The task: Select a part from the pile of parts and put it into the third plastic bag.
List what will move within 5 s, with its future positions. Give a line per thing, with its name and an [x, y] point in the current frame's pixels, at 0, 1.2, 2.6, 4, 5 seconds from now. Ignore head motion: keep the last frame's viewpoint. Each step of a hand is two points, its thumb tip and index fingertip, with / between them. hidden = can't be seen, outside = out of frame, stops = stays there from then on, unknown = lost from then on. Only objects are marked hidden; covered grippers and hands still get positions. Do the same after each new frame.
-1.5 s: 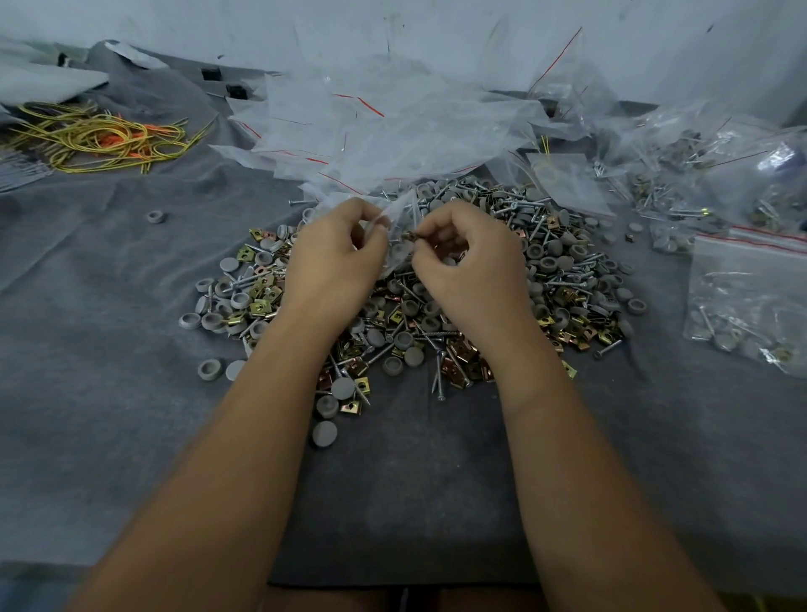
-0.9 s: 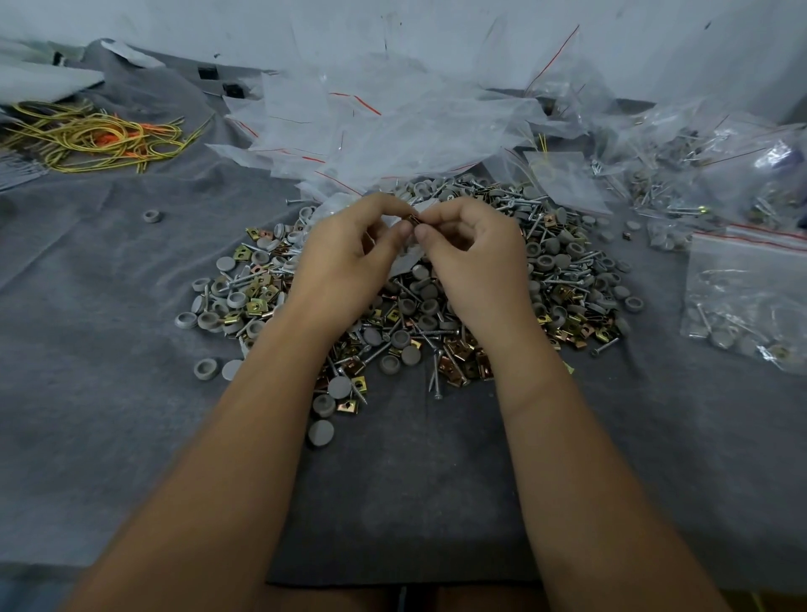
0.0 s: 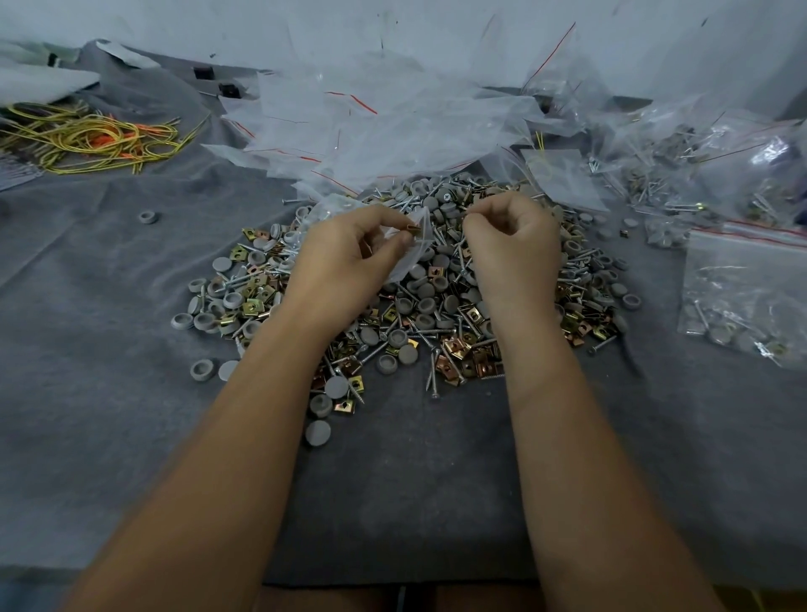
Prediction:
clear zip bag with red stripe: [411, 246] [398, 233] [387, 223] [356, 200] [376, 213]
left hand: [406, 232]/[417, 227] [370, 221]/[395, 200] [352, 213]/[373, 213] [320, 187]/[339, 181] [339, 201]/[360, 199]
right hand: [466, 220]/[462, 212] [400, 237]/[404, 238] [430, 250]/[421, 253] [395, 307]/[369, 299] [382, 319]/[372, 312]

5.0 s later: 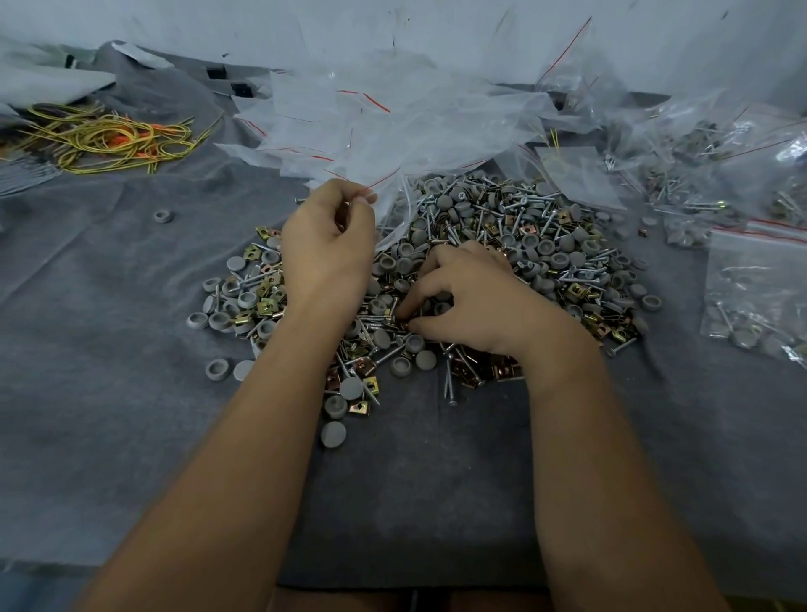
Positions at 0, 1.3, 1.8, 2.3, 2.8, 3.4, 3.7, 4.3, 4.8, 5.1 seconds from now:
clear zip bag with red stripe: [391, 212] [413, 236] [407, 221] [403, 219] [405, 221] [407, 222] [408, 225] [410, 232] [394, 218] [394, 218]
small metal clip nut: [401, 323] [417, 241] hidden hidden hidden hidden hidden hidden hidden hidden
small metal clip nut: hidden hidden hidden hidden [405, 303] [405, 290] [436, 218] [413, 230] hidden hidden
left hand: [354, 200]/[375, 198] [395, 222]/[414, 221] [371, 209]/[391, 205] [367, 210]/[385, 205] [369, 211]/[389, 210] [372, 213]/[392, 212] [377, 216]/[398, 215] [387, 213]/[406, 212] [360, 210]/[380, 202] [359, 210]/[380, 206]
right hand: [396, 320]/[386, 313] [422, 241]/[422, 225] [427, 237]/[427, 214] [410, 295]/[403, 286] [397, 304]/[409, 290] [401, 287]/[405, 282] [440, 222]/[433, 215] [417, 230]/[413, 215] [429, 263]/[407, 264] [375, 331]/[358, 328]

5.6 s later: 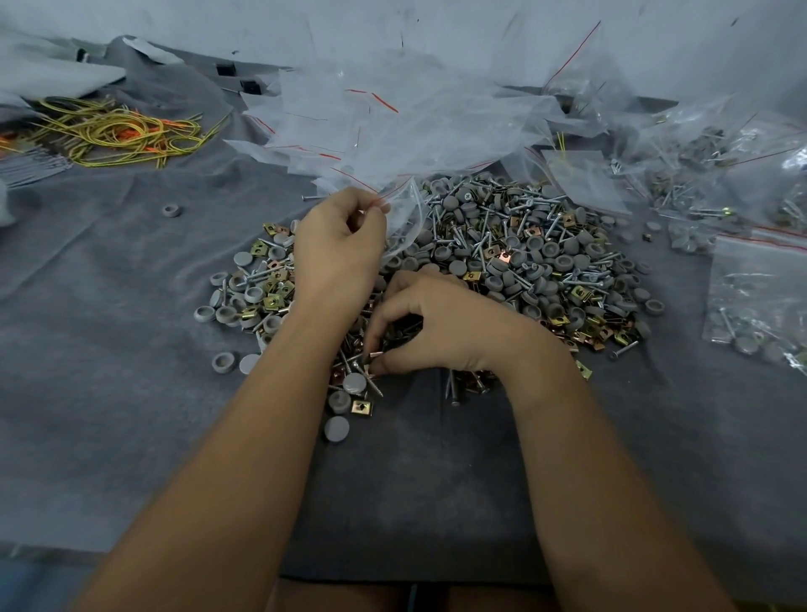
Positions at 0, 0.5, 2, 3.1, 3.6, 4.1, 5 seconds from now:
clear zip bag with red stripe: [402, 220] [402, 217] [399, 211] [408, 219] [417, 226] [418, 234] [417, 223]
brass square clip nut: [371, 360] [384, 285] [461, 218] hidden hidden hidden hidden
left hand: [372, 209]/[390, 208] [369, 209]/[388, 203] [365, 198]/[386, 198] [375, 205]/[396, 207] [394, 211]/[413, 218] [404, 209]/[425, 211] [387, 211]/[408, 215]
right hand: [363, 370]/[358, 349] [383, 293]/[372, 280] [459, 227]/[450, 203] [433, 247]/[428, 246] [436, 219]/[429, 208] [422, 233]/[417, 225] [450, 257]/[443, 243]

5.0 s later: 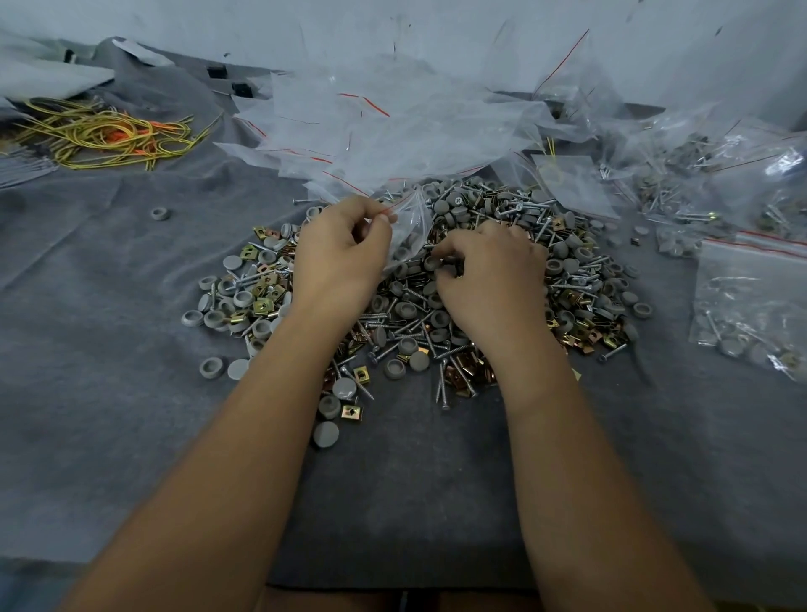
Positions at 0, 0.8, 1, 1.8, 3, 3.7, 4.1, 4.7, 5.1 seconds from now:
gray plastic cap: [432, 262] [446, 237] [445, 218] hidden hidden hidden hidden hidden hidden
gray plastic cap: hidden hidden hidden hidden hidden [443, 262] [447, 215] hidden hidden
left hand: [377, 215]/[398, 219] [381, 216]/[400, 219] [383, 217]/[402, 222] [398, 212]/[421, 215] [374, 210]/[393, 215] [377, 213]/[397, 218] [381, 214]/[399, 221] [392, 209]/[409, 215] [371, 205]/[391, 209]
right hand: [441, 260]/[433, 247] [454, 232]/[447, 229] [449, 222]/[444, 215] [411, 244]/[402, 234] [444, 263]/[454, 261] [443, 256]/[443, 255] [450, 214]/[449, 203] [409, 242]/[398, 221] [468, 222]/[444, 208]

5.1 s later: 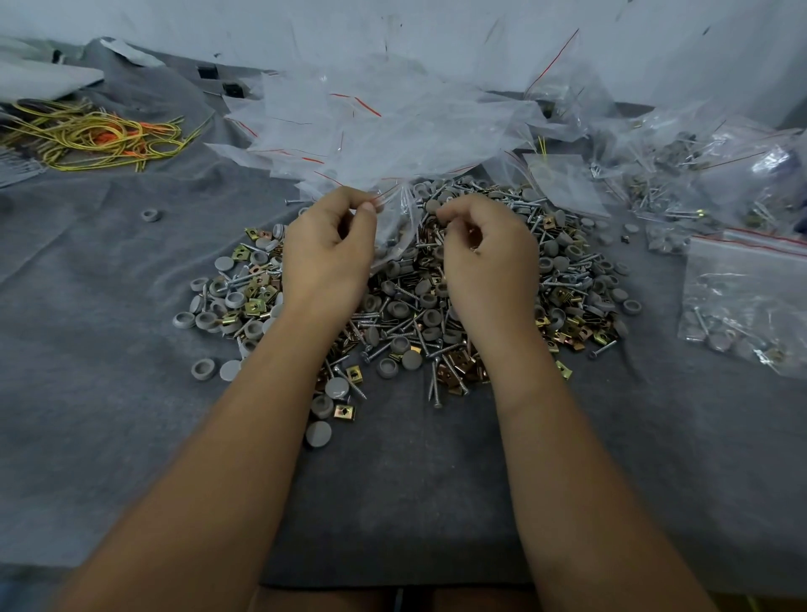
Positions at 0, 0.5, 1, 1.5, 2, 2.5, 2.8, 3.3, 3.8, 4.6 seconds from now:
clear zip bag with red stripe: [393, 223] [396, 228] [398, 228] [404, 240] [403, 254] [403, 239] [404, 241] [403, 241] [401, 246] [404, 239]
gray plastic cap: hidden hidden hidden hidden hidden [489, 242] [488, 244] [451, 213] hidden hidden
left hand: [362, 205]/[383, 209] [368, 211]/[389, 217] [370, 214]/[391, 219] [391, 222]/[409, 226] [396, 229]/[416, 215] [377, 230]/[405, 219] [378, 232]/[405, 221] [379, 233]/[406, 223] [387, 222]/[408, 219] [378, 221]/[400, 219]
right hand: [459, 221]/[435, 208] [444, 260]/[443, 240] [443, 239]/[446, 236] [409, 253]/[411, 239] [416, 229]/[403, 222] [491, 246]/[497, 234] [497, 243]/[486, 224] [450, 220]/[457, 194] [411, 240]/[414, 238] [483, 220]/[463, 200]

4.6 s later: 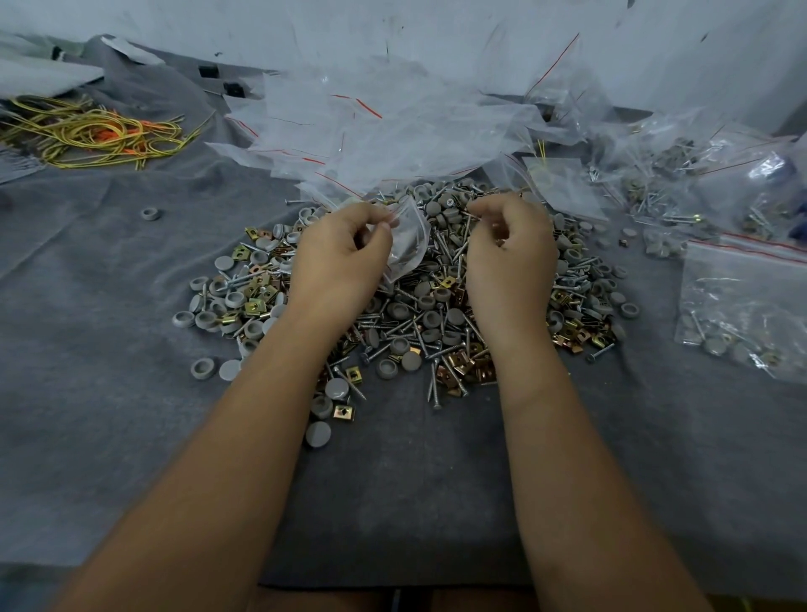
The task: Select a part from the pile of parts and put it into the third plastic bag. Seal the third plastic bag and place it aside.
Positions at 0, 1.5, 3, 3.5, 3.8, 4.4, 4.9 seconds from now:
clear zip bag with red stripe: [405, 241] [403, 241] [386, 192] [412, 236] [457, 239] [434, 252] [437, 259]
left hand: [379, 223]/[400, 221] [376, 226]/[398, 224] [370, 188]/[386, 149] [362, 178]/[395, 164] [419, 246]/[425, 219] [411, 198]/[419, 195] [388, 201]/[400, 198]
right hand: [484, 223]/[464, 202] [451, 249]/[445, 236] [467, 187]/[472, 186] [418, 206]/[416, 203] [475, 211]/[475, 215] [469, 203]/[471, 194] [482, 193]/[479, 195]

